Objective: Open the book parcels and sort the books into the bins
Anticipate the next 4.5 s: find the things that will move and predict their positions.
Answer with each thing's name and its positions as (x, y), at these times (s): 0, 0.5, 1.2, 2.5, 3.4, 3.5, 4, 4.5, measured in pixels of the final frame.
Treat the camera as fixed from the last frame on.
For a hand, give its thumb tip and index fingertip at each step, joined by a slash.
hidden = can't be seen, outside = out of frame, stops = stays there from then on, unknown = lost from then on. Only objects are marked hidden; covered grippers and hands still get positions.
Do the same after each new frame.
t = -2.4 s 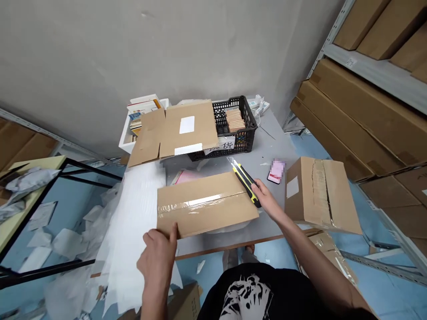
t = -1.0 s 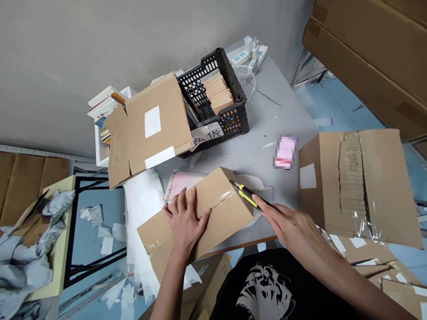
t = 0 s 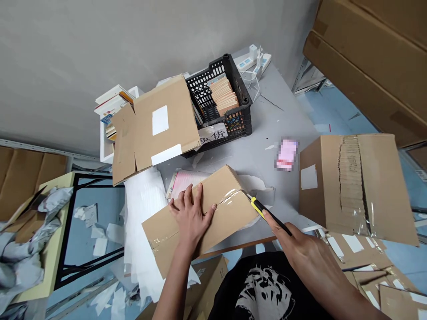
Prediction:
taped cardboard parcel box: (200, 216) (199, 220) (202, 230) (203, 208) (202, 212) stops
yellow and black utility knife: (265, 212) (272, 232) (266, 192) (258, 233) (258, 233) (258, 233) (258, 233) (265, 197)
left hand: (212, 205)/(199, 186) (213, 207)/(200, 188) (199, 230)/(187, 201) (201, 225)/(180, 207) (186, 239)/(182, 216) (186, 239)/(181, 216) (197, 232)/(179, 209) (210, 239)/(209, 228)
right hand: (300, 241)/(266, 209) (311, 270)/(271, 231) (273, 206)/(267, 191) (208, 211)/(230, 187) (207, 210)/(229, 186) (207, 210)/(229, 186) (243, 204)/(251, 188) (268, 208)/(271, 197)

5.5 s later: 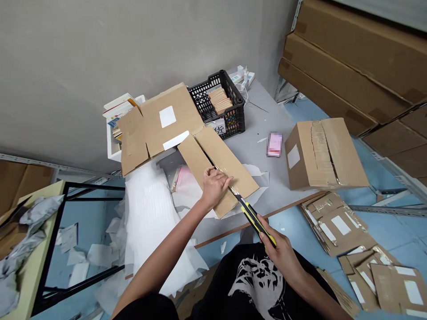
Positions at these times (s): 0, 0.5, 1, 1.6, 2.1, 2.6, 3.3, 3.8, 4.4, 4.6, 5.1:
taped cardboard parcel box: (216, 169) (218, 170) (214, 172) (216, 173) (214, 172) (215, 174) (219, 179) (212, 190) (217, 182) (219, 176) (219, 178)
yellow and black utility knife: (254, 219) (272, 238) (272, 185) (283, 197) (271, 212) (297, 195) (261, 173) (264, 178) (268, 184) stops
left hand: (231, 177)/(229, 183) (224, 175)/(225, 184) (220, 197)/(234, 172) (236, 192)/(249, 180) (239, 185)/(249, 174) (242, 179)/(246, 176) (225, 186)/(224, 178) (202, 222)/(189, 208) (198, 186)/(188, 184) (201, 171)/(190, 148) (175, 164)/(181, 150)
right hand: (262, 234)/(256, 216) (281, 249)/(276, 225) (275, 198)/(277, 182) (287, 211)/(289, 192) (289, 226)/(272, 213) (303, 209)/(297, 192) (267, 175)/(266, 171) (233, 171)/(222, 163) (243, 147)/(235, 142) (239, 147)/(232, 142) (229, 182)/(237, 182)

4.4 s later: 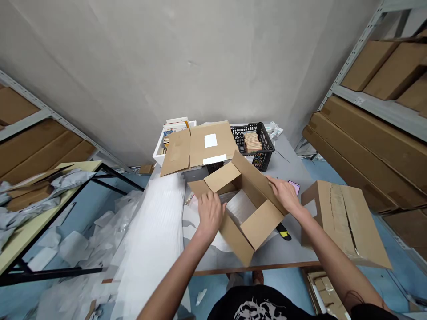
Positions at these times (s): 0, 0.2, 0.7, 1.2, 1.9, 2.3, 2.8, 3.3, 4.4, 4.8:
taped cardboard parcel box: (240, 206) (241, 202) (241, 203) (243, 231) (216, 209) (211, 216) (210, 211) (233, 192) (224, 225) (212, 222)
left hand: (225, 203)/(216, 199) (227, 192)/(225, 170) (210, 179)/(217, 169) (200, 192)/(209, 184) (169, 230)/(174, 217) (167, 257)/(176, 240) (185, 193)/(186, 190) (200, 188)/(195, 177) (177, 255)/(180, 242) (186, 237)/(177, 222)
right hand: (271, 184)/(264, 177) (268, 183)/(262, 177) (251, 210)/(258, 212) unknown

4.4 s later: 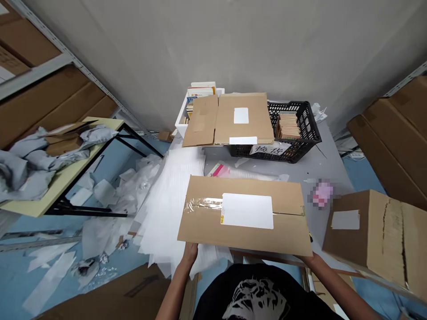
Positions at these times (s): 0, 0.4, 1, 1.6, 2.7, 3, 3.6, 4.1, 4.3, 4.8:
taped cardboard parcel box: (245, 213) (237, 211) (234, 209) (235, 204) (240, 208) (238, 208) (236, 207) (238, 209) (239, 210) (242, 211)
yellow and black utility knife: (300, 226) (300, 226) (296, 210) (333, 230) (368, 215) (354, 215) (353, 212) (352, 221) (356, 227) (360, 243)
left hand: (197, 234)/(199, 220) (214, 227)/(205, 209) (218, 224)/(213, 204) (263, 243)/(272, 214) (274, 234)/(283, 207) (279, 240)/(283, 206) (278, 237)/(284, 207) (276, 237)/(286, 210) stops

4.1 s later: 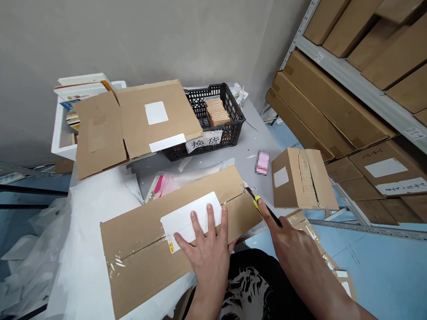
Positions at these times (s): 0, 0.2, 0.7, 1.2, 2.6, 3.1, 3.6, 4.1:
taped cardboard parcel box: (180, 231) (182, 232) (185, 232) (186, 232) (184, 249) (176, 249) (182, 254) (185, 249)
yellow and black utility knife: (263, 206) (266, 210) (271, 221) (294, 222) (127, 218) (104, 228) (107, 234) hidden
left hand: (230, 234)/(227, 207) (229, 233)/(228, 206) (227, 233)/(229, 206) (236, 236)/(230, 211) (162, 266)/(154, 244) (159, 269)/(152, 243) (163, 272)/(155, 248) (163, 267)/(157, 243)
right hand: (291, 238)/(261, 201) (293, 241)/(263, 203) (303, 255)/(269, 213) (309, 235)/(292, 204) (123, 212)/(139, 193) (98, 219)/(113, 211) (99, 212)/(110, 216) unknown

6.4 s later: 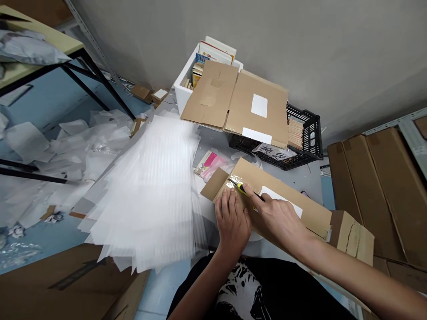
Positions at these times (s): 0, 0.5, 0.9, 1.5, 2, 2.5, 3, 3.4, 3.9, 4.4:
taped cardboard parcel box: (274, 206) (274, 207) (275, 207) (277, 216) (280, 213) (280, 214) (280, 215) (276, 217) (275, 219) (279, 217)
yellow and black utility knife: (244, 189) (247, 190) (248, 192) (287, 221) (299, 228) (326, 251) (341, 267) (354, 267) (296, 209) (304, 210)
left hand: (242, 208)/(237, 191) (242, 208)/(237, 194) (242, 209)/(238, 195) (253, 216)/(250, 201) (258, 212)/(264, 193) (261, 212)/(264, 192) (261, 213)/(265, 193) (270, 228)/(270, 210) (267, 241)/(279, 226) (273, 242)/(284, 223)
right hand: (263, 206)/(244, 185) (270, 210)/(247, 188) (266, 207)/(246, 188) (321, 244)/(284, 217) (326, 249)/(294, 223) (365, 285)/(325, 247) (385, 310)/(343, 261) (364, 283)/(354, 264) (301, 219)/(296, 217) (316, 210)/(302, 205)

